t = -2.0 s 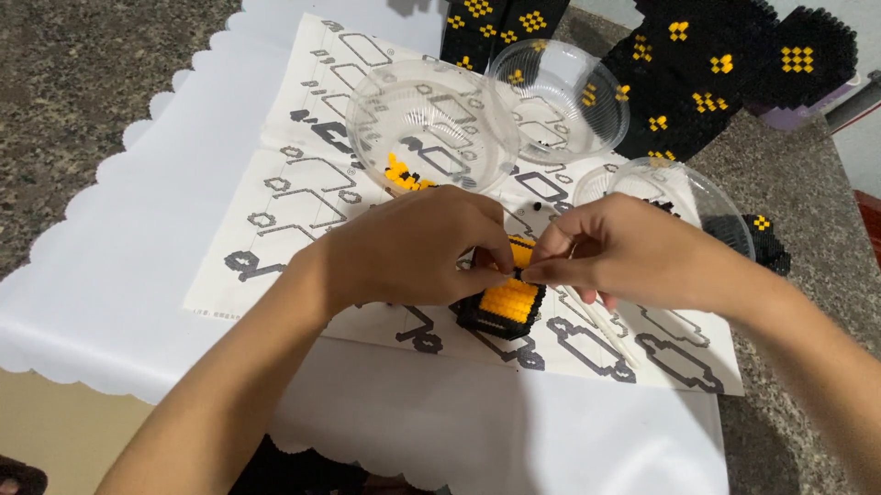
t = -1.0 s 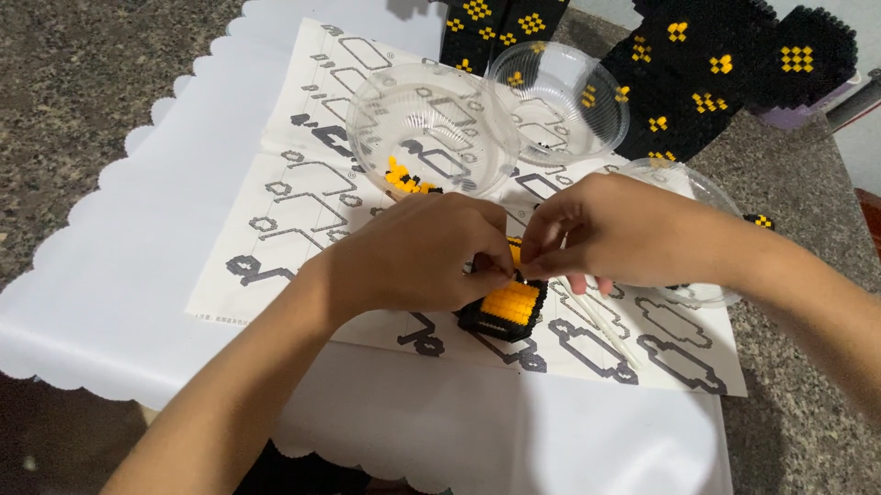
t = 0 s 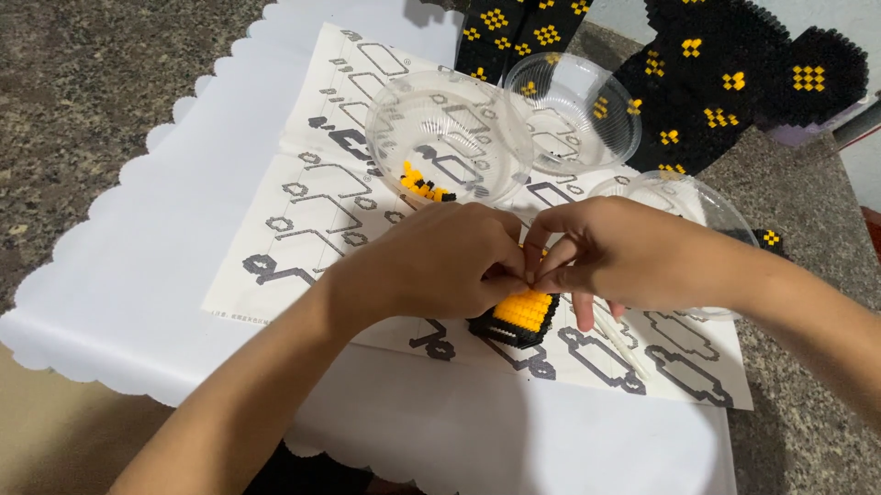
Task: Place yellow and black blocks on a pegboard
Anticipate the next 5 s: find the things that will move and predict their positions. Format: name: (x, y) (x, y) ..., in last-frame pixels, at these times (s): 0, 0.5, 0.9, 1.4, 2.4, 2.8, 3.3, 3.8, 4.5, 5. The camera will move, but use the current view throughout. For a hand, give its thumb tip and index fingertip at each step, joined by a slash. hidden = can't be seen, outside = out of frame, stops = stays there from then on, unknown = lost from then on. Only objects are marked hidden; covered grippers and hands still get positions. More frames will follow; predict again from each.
black and yellow block assembly: (519, 308) (519, 308) (519, 308) (519, 308) (519, 308) (519, 308) (519, 308) (516, 292) (547, 252) (583, 242)
left hand: (521, 283)/(498, 300) (520, 284)/(493, 301) (520, 286)/(517, 300) (518, 282)/(516, 298) (508, 295)/(469, 292) (509, 291)/(470, 296) (511, 293)/(472, 297) (479, 240)/(508, 253) (514, 301)/(500, 256) (574, 311)/(534, 198)
right hand: (550, 281)/(533, 284) (547, 280)/(535, 285) (538, 283)/(536, 286) (535, 278)/(534, 286) (550, 289)/(529, 285) (558, 287)/(534, 288) (547, 290)/(532, 287) (560, 291)/(530, 281) (605, 272)/(594, 230) (656, 313)/(665, 232)

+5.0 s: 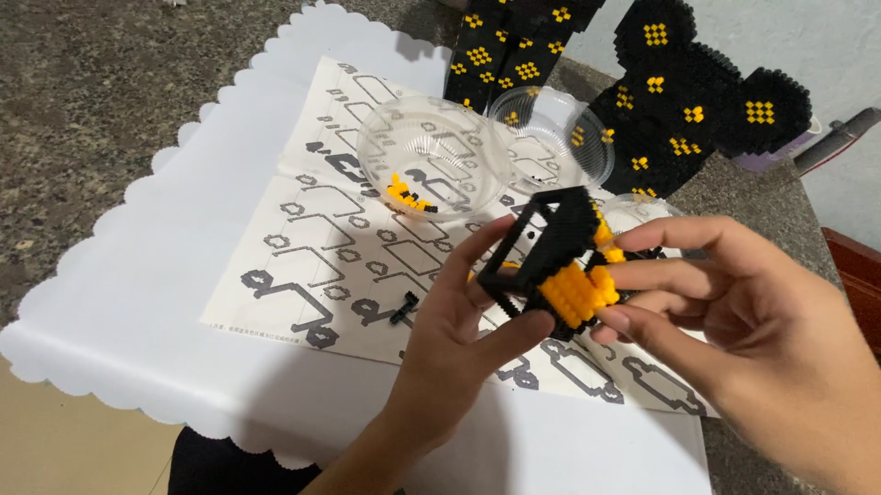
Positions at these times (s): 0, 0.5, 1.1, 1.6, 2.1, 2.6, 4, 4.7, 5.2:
black and yellow block assembly: (553, 263) (568, 246) (567, 232) (565, 247) (573, 245) (571, 243) (584, 231) (574, 233) (576, 235)
left hand: (547, 323)/(512, 223) (585, 339)/(522, 203) (582, 325)/(514, 194) (571, 347)/(516, 206) (587, 350)/(518, 200) (587, 341)/(516, 203) (566, 261)/(580, 151) (564, 269)/(588, 169) (567, 271)/(590, 168)
right hand: (618, 325)/(623, 253) (638, 325)/(662, 238) (633, 313)/(672, 218) (618, 331)/(651, 229) (619, 316)/(664, 225) (620, 319)/(654, 214) (609, 278)/(631, 238) (598, 271)/(598, 254) (591, 269)/(585, 251)

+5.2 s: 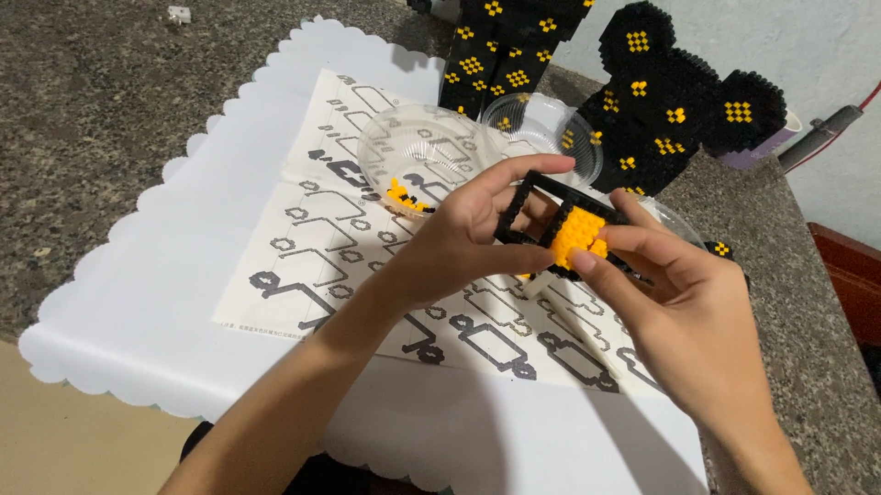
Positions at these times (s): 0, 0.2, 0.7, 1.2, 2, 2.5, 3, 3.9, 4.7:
left hand: (553, 259)/(571, 165) (553, 262)/(571, 164) (555, 263)/(573, 171) (555, 265)/(574, 170) (553, 266)/(572, 173) (556, 272)/(578, 177) (555, 272)/(578, 172) (550, 269)/(572, 170) (533, 270)/(525, 222)
right hand: (576, 258)/(571, 243) (577, 257)/(571, 243) (582, 260)/(578, 242) (592, 260)/(585, 241) (614, 245)/(597, 230) (619, 237)/(608, 233) (620, 265)/(608, 232) (613, 268)/(608, 250) (550, 269)/(571, 235)

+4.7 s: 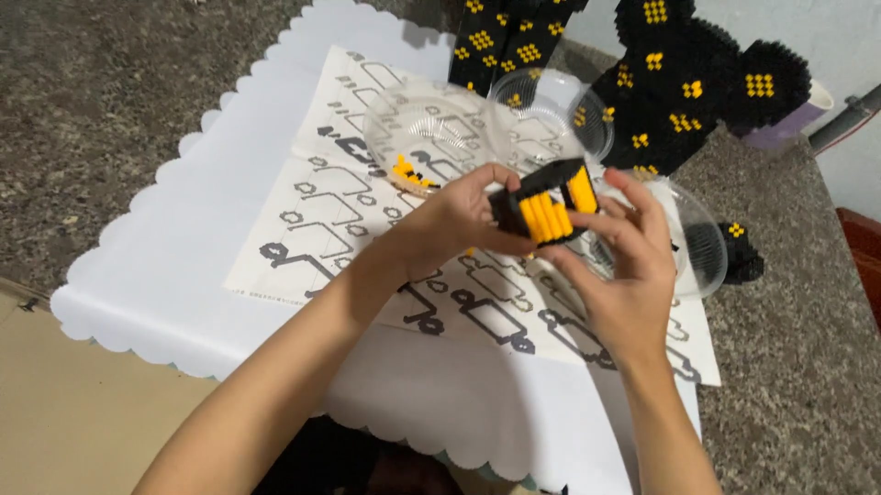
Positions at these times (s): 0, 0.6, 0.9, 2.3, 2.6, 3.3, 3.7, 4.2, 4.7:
black and yellow block assembly: (546, 205) (523, 263) (525, 275) (512, 281) stops
left hand: (530, 251)/(526, 203) (462, 256)/(477, 243) (450, 238)/(444, 255) (502, 269)/(505, 272) (496, 267)/(498, 272) (493, 263)/(495, 272) (501, 266)/(504, 274) (497, 265)/(503, 274) (502, 264)/(519, 270)
right hand: (548, 250)/(570, 215) (540, 302)/(546, 281) (537, 310)/(536, 285) (513, 305)/(505, 272) stops

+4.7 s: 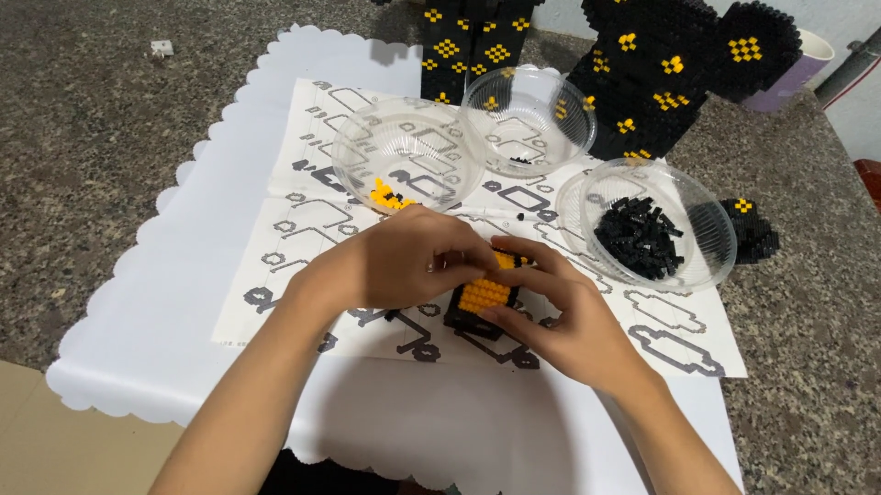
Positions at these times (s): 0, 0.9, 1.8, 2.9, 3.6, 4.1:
small white plastic hammer: hidden hidden (569, 299) (549, 279) (549, 272) (533, 278)
left hand: (476, 273)/(495, 276) (479, 266)/(485, 249) (477, 307)/(487, 278) (468, 299)/(462, 301) (468, 301)/(468, 299) (473, 305)/(472, 294)
right hand: (489, 313)/(481, 282) (489, 315)/(482, 285) (589, 330)/(584, 306) (586, 299)/(563, 306) (590, 298)/(563, 300) (572, 297)/(547, 302)

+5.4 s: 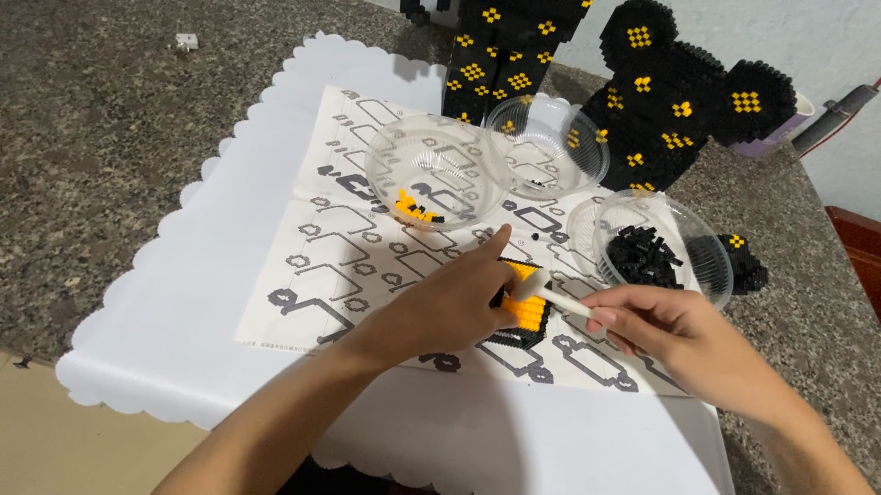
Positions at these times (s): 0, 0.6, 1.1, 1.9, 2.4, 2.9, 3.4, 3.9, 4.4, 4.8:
black and yellow block assembly: (520, 304) (519, 303) (520, 303) (521, 302) (520, 302) (518, 304) (518, 306) (524, 308) (519, 311) (538, 262)
small white plastic hammer: (563, 301) (565, 298) (564, 301) (565, 293) (563, 297) (586, 278) (580, 301) (590, 293) (565, 304) hidden
left hand: (510, 321)/(501, 316) (511, 322)/(514, 303) (511, 321)/(515, 305) (516, 321)/(513, 309) (516, 319)/(499, 315) (512, 321)/(516, 292) (514, 317)/(519, 306) (525, 329)/(524, 302) (512, 341)/(513, 309) (526, 297)/(526, 257)
right hand: (605, 316)/(573, 317) (606, 316)/(579, 324) (607, 317)/(576, 315) (608, 311)/(579, 316) (606, 326)/(579, 317) (626, 302)/(598, 300) (623, 321)/(594, 321) (632, 316)/(603, 314) (578, 311)/(559, 291) (556, 302)/(539, 283)

